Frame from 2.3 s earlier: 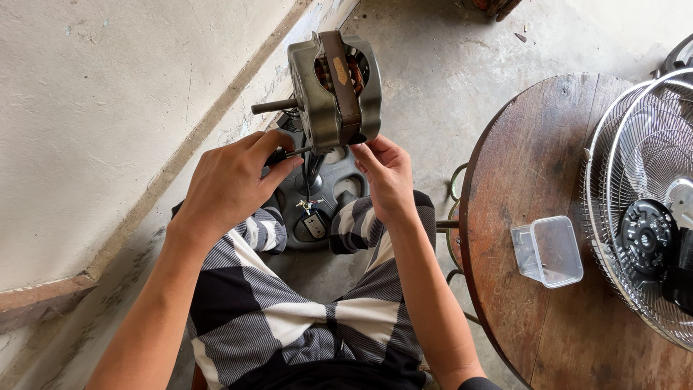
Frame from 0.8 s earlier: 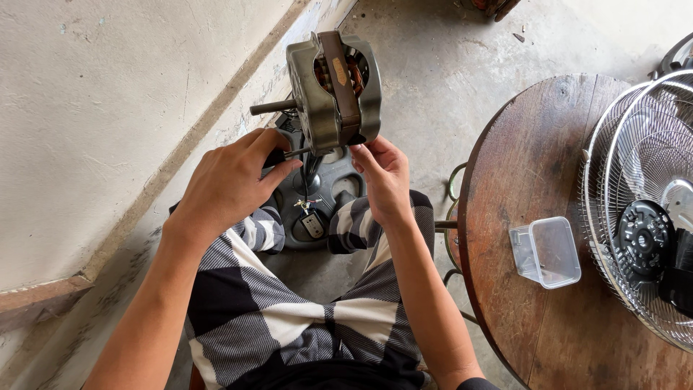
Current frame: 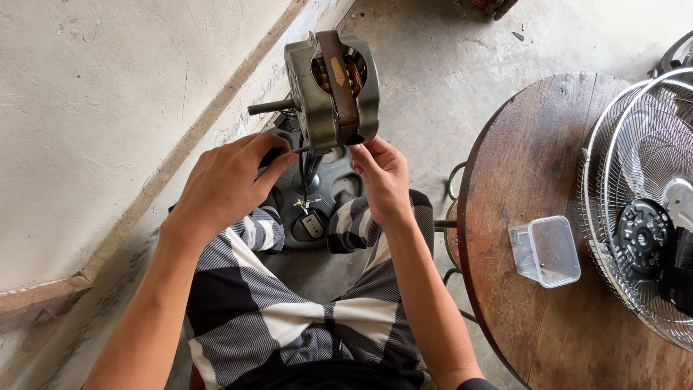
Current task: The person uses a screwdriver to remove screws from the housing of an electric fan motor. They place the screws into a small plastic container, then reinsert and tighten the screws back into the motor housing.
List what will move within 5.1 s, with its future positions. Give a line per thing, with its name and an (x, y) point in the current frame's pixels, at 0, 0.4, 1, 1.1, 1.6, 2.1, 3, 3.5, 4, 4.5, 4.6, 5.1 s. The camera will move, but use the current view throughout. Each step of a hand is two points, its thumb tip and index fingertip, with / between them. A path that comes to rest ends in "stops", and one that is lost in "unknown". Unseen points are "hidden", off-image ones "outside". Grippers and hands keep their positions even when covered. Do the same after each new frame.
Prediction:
stubby black-handled screwdriver: (279, 155) (278, 156) (306, 201) (317, 212) (360, 262) (371, 280) (392, 289) (412, 295) (429, 295) (452, 286) (454, 284) (458, 271)
small metal nut: hidden (349, 148) (358, 189) (362, 207) (386, 269) (402, 292) (420, 297) (439, 303) (459, 304) (480, 294) (481, 292) (480, 273)
left hand: (294, 159)/(285, 158) (290, 163)/(281, 158) (315, 207)/(309, 201) (332, 216)/(328, 210) (377, 269)/(378, 266) (388, 286)/(390, 286) (409, 294)/(409, 300) (432, 304)/(428, 302) (449, 302)/(444, 300) (470, 292)/(461, 286) (469, 291)/(459, 283) (471, 276)/(461, 269)
right hand: (355, 145)/(348, 141) (355, 148)/(348, 151) (363, 196)/(358, 189) (365, 214)/(361, 205) (387, 274)/(398, 262) (402, 293)/(416, 286) (417, 301)/(431, 291) (449, 305)/(435, 302) (468, 307)/(451, 305) (476, 299)/(489, 292) (477, 296)/(491, 291) (476, 278)/(488, 273)

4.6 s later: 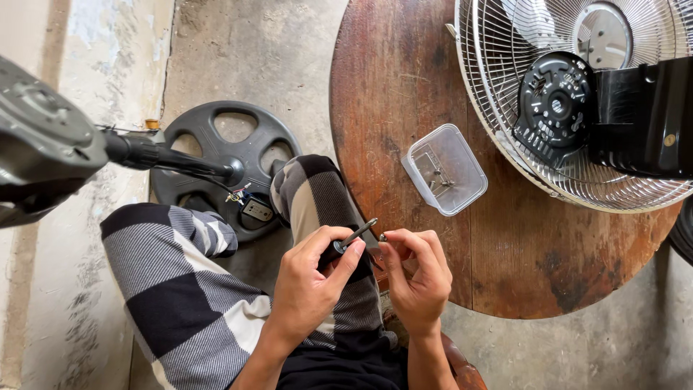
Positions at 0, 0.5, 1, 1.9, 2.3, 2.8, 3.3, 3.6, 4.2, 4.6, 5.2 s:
stubby black-handled screwdriver: (343, 245) (357, 223) (359, 214) (291, 234) (155, 252) (70, 232) (66, 210) (66, 203) (59, 201) (57, 195) (49, 186)
small metal nut: (382, 237) (385, 213) (385, 210) (369, 205) stops
left hand: (359, 247)/(353, 239) (371, 222)/(363, 218) (373, 214)/(365, 208) (308, 234)/(300, 224) (166, 253)/(167, 245) (74, 231)/(74, 226) (79, 206)/(80, 206) (78, 199)/(79, 197) (72, 197)/(66, 196) (72, 193)/(63, 191) (65, 187)/(56, 186)
right hand: (382, 242)/(391, 232) (386, 219)/(394, 209) (386, 218)/(392, 206) (363, 235)/(364, 223) (264, 241)/(262, 224) (154, 173)/(148, 159) (142, 146)/(143, 147) (140, 141)/(142, 143) (128, 139)/(132, 142) (131, 140)/(135, 143) (132, 134)/(136, 137)

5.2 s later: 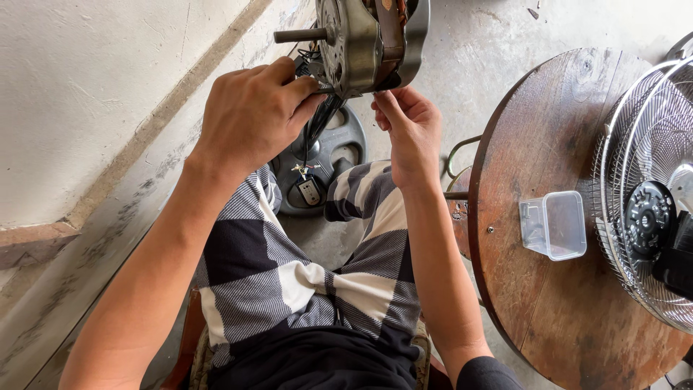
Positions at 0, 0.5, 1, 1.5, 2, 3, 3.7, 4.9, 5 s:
stubby black-handled screwdriver: (310, 92) (312, 90) (302, 96) (302, 96) (309, 94) (317, 91) (323, 93) stops
left hand: (323, 99)/(309, 94) (322, 99)/(311, 92) (310, 106)/(297, 88) (316, 113)/(305, 96) (316, 105)/(302, 95) (318, 97)/(307, 94) (326, 102)/(319, 95) stops
right hand: (382, 90)/(375, 93) (380, 92)/(374, 93) (380, 93)/(373, 94) (378, 92)/(373, 94) (379, 92)/(372, 93) (380, 93)/(373, 96) (379, 97)/(376, 91) (372, 105)/(375, 94) (373, 104)/(376, 94)

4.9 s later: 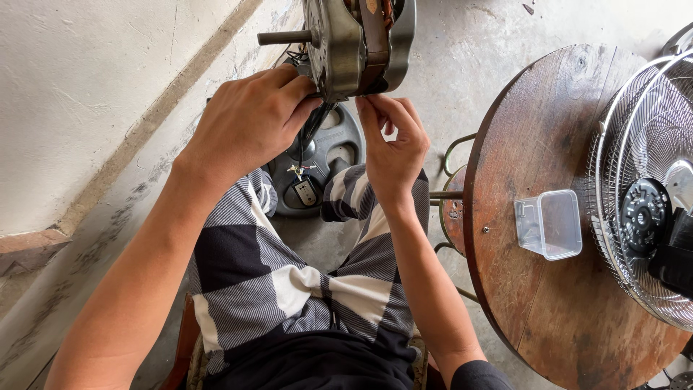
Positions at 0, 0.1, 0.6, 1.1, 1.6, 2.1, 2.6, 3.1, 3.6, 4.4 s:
stubby black-handled screwdriver: (312, 94) (312, 94) (312, 94) (309, 101) (306, 113) (305, 123) (305, 120) (306, 119) (302, 120) (288, 141)
long silver screw: hidden hidden hidden hidden hidden hidden (328, 105) (330, 104) (331, 104) (321, 119)
left hand: (317, 104)/(308, 98) (315, 102)/(308, 97) (315, 101)/(309, 102) (321, 106)/(309, 106) (332, 116)/(318, 117) (334, 116)/(328, 109) (332, 109)/(330, 103) (331, 106)/(332, 100) (324, 104)/(327, 98) (308, 123)/(314, 122)
right hand: (361, 103)/(364, 93) (361, 102)/(364, 92) (362, 103)/(362, 92) (362, 103)/(363, 91) (360, 104)/(363, 94) (359, 106)/(362, 94) (358, 109)/(361, 97) (360, 107)/(361, 97) (360, 107)/(360, 97) (357, 127)/(358, 116)

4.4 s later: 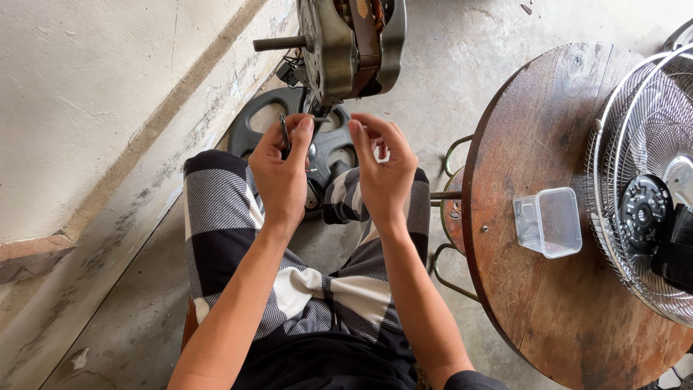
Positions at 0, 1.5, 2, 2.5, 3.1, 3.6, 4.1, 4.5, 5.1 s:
stubby black-handled screwdriver: (286, 141) (327, 250) (331, 256) (322, 264) (317, 260) (346, 255) (394, 249) (423, 243) (432, 240)
long silver screw: (318, 119) (364, 236) (368, 239) (369, 243) (371, 249) (395, 251) (439, 247) (462, 242) (465, 240)
left hand: (305, 123)/(311, 122) (362, 243)/(359, 227) (365, 248)/(363, 228) (366, 259)/(351, 241) (359, 254)/(360, 236) (386, 252)/(387, 238) (428, 254)/(429, 241) (452, 248)/(453, 238) (458, 244)/(456, 236)
right hand: (353, 126)/(355, 115) (359, 229)/(357, 224) (362, 231)/(361, 228) (373, 242)/(383, 232) (377, 254)/(391, 243) (396, 257)/(413, 246) (463, 255)/(474, 245) (482, 246)/(490, 239) (469, 247)/(481, 237)

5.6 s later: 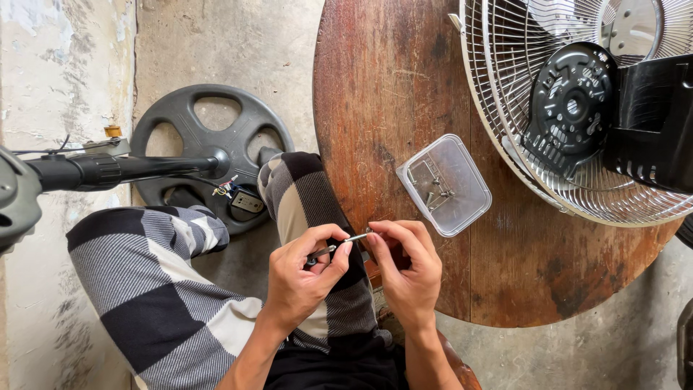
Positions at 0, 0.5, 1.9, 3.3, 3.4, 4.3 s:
stubby black-handled screwdriver: (314, 257) (276, 300) outside outside outside outside
small metal nut: (369, 230) (343, 267) (246, 363) (245, 365) (247, 362) (258, 350)
long silver screw: (357, 236) (329, 270) (233, 369) (235, 364) (234, 363) (241, 358)
left hand: (348, 246)/(344, 236) (318, 282)/(310, 268) outside/(192, 388) (220, 387)/(202, 371) (215, 388)/(198, 370) outside/(201, 363)
right hand: (372, 236)/(375, 222) (348, 269)/(347, 256) (260, 354)/(261, 342) (255, 361)/(251, 344) (256, 361)/(253, 343) (267, 348)/(263, 327)

